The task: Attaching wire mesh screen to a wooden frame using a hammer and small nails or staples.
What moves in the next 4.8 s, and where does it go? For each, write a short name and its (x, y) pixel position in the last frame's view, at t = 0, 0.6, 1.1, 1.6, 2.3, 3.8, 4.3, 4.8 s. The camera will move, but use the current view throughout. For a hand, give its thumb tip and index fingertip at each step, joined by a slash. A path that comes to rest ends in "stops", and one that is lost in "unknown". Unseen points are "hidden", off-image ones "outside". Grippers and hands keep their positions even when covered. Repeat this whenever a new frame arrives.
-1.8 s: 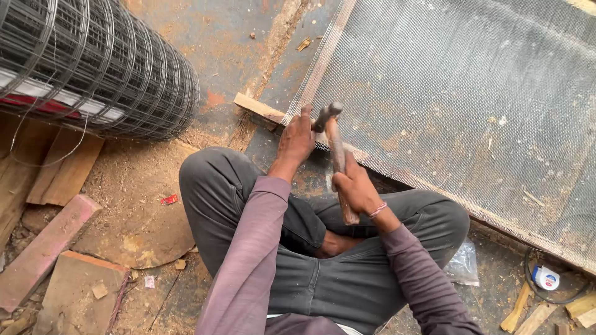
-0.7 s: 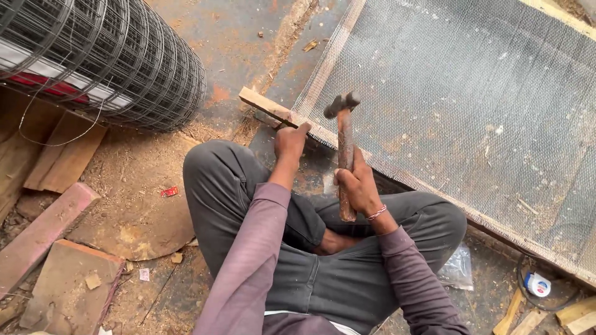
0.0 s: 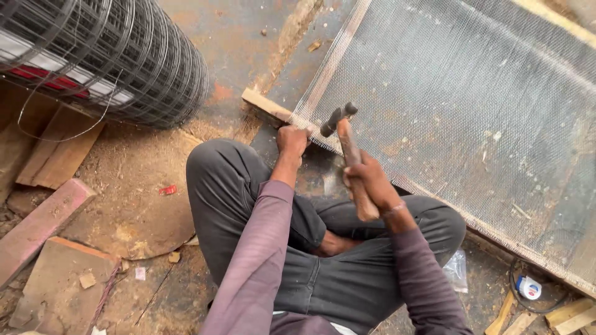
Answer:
wooden-handled ball-peen hammer: (351, 154) (367, 142) (367, 134) (347, 152) (360, 147) (355, 166) (355, 162) (357, 160)
left hand: (312, 128)/(307, 136) (307, 130)/(306, 132) (310, 133)/(309, 133) (313, 131)/(311, 133) (317, 130)/(315, 132) stops
right hand: (347, 168)/(347, 158) (356, 166)/(356, 150) (355, 159)/(361, 131) (350, 161)/(352, 147) (360, 160)/(363, 144) (350, 193)/(362, 160) (345, 193)/(361, 158) (344, 190)/(364, 159)

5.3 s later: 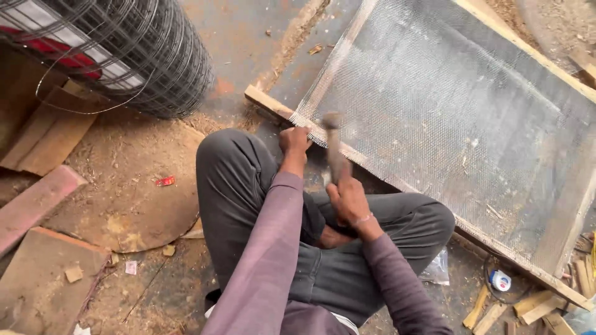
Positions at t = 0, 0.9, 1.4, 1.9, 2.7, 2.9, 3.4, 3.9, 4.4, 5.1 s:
wooden-handled ball-peen hammer: (335, 163) (323, 190) stops
wooden frame with wire mesh: (449, 119) (449, 119) (449, 119) (449, 119) (447, 132) (444, 120) (443, 101) (444, 111) stops
small metal nail: hidden hidden hidden hidden (484, 229) (435, 193) (321, 109) (316, 103) (311, 107) (309, 108)
left hand: (307, 126)/(308, 128) (302, 78)/(282, 62) (236, 81)/(229, 86) (246, 106)/(236, 96) (278, 91)/(268, 77) (286, 89)/(268, 87) (305, 101)/(293, 100) (290, 107)/(294, 106) (288, 113)/(292, 112) (290, 113)/(293, 112)
right hand: (330, 188)/(333, 177) (362, 200)/(372, 190) (453, 251)/(459, 248) (453, 236)/(456, 239) (492, 237)/(482, 240) (451, 184)/(453, 183) (323, 110)/(325, 106) (317, 102)/(318, 100) (311, 108)/(314, 107) (309, 107)/(313, 110)

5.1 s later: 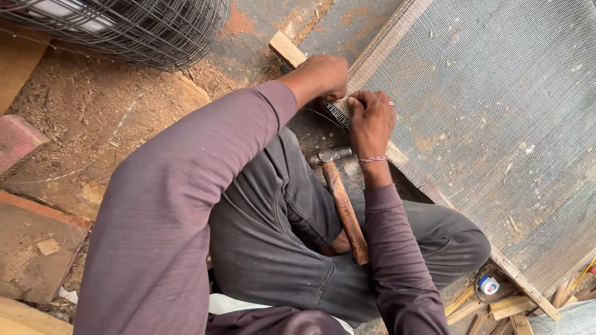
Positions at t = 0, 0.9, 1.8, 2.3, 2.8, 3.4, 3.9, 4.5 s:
wooden-handled ball-peen hammer: (342, 203) (342, 203) (342, 203) (336, 188) (345, 195) (379, 148) (370, 140) (370, 138)
left hand: (322, 96)/(325, 93) (348, 93)/(347, 84) (337, 87)/(339, 87) (339, 82)/(340, 84) (341, 93)/(347, 86) (341, 92)/(344, 84) stops
right hand: (350, 98)/(353, 103) (348, 111)/(348, 109) (343, 121)/(344, 123) (335, 189)/(352, 176) (344, 210)/(348, 185) (362, 177)/(363, 160) (355, 173)/(350, 157) (357, 170)/(353, 153)

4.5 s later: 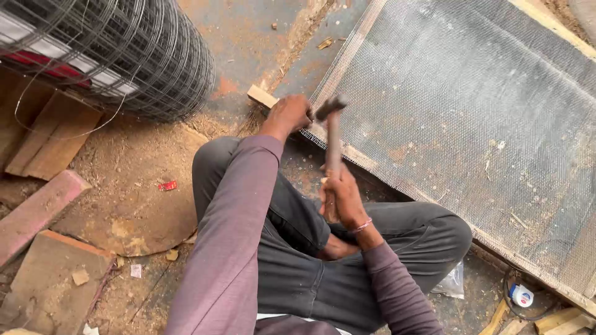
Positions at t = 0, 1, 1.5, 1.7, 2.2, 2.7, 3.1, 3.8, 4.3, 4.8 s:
wooden-handled ball-peen hammer: (333, 152) (334, 147) (321, 156) (334, 160) (331, 163) (323, 164) (320, 162) (302, 159) (305, 165) (355, 224)
wooden frame with wire mesh: (468, 124) (468, 124) (468, 124) (468, 124) (468, 124) (468, 124) (468, 124) (468, 124) (468, 124) (510, 143)
left hand: (311, 121)/(310, 118) (291, 109)/(294, 93) (289, 110)/(293, 92) (291, 111)/(294, 99) (289, 111)/(295, 97) (289, 112)/(294, 90) (289, 109)/(293, 97) (286, 95)/(283, 86) (290, 93)/(288, 90) (289, 106)/(289, 102)
right hand: (327, 179)/(323, 167) (326, 176)/(325, 161) (323, 179)/(321, 165) (328, 189)/(320, 173) (319, 179)/(327, 173) (317, 177)/(326, 164) (316, 179)/(332, 161) (317, 176)/(332, 158) (322, 181)/(335, 164) (346, 230)/(343, 217)

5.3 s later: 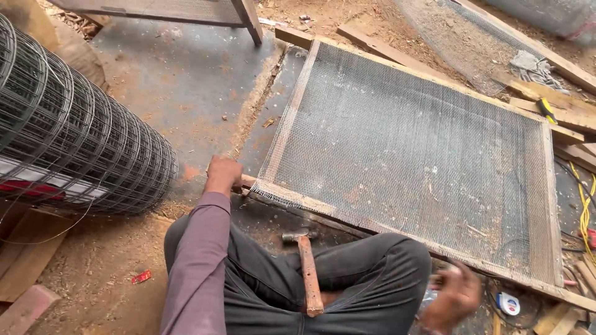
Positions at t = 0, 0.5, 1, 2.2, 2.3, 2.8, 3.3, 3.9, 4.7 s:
wooden frame with wire mesh: (419, 163) (406, 170) (430, 160) (396, 133) (409, 127) (419, 140) (406, 140) (447, 163) (429, 195)
left hand: (237, 185)/(237, 175) (239, 187)/(236, 174) (250, 199)/(244, 181) (260, 317)/(267, 265) (297, 310)/(299, 261) (380, 323)/(371, 267) (386, 235)/(366, 226) (255, 148)/(239, 129) (184, 179)/(166, 157)

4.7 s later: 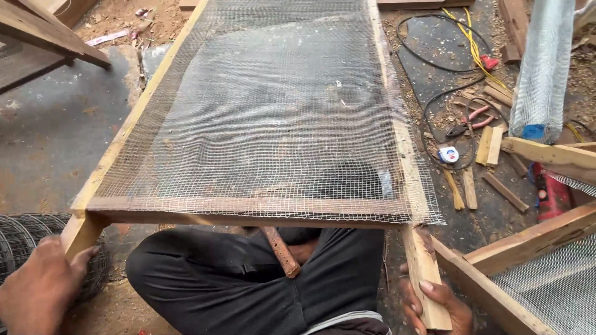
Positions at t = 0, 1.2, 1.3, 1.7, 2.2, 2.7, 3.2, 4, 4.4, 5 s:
wooden frame with wire mesh: (275, 112) (246, 80) (243, 81) (242, 77) (258, 82) (257, 87) (257, 94) (246, 97) (238, 90) (242, 90)
small metal nail: hidden hidden hidden hidden hidden hidden hidden hidden (300, 121) (204, 176)
left hand: (88, 250)/(51, 243) (151, 206)/(119, 204) (153, 208)/(122, 204) (164, 199)/(134, 191) (177, 208)/(156, 195) (197, 225)/(166, 203) (200, 213)/(177, 205) (196, 208)/(185, 201) (171, 193)/(162, 191) (201, 175)/(197, 169)
right hand: (429, 282)/(403, 269) (399, 144)/(381, 152) (397, 146)/(383, 153) (379, 149)/(378, 153) (381, 155)/(391, 149) (383, 156)/(394, 154) (370, 173)/(372, 170) (374, 163)/(374, 162) (303, 124)/(304, 120) (209, 173)/(210, 175)

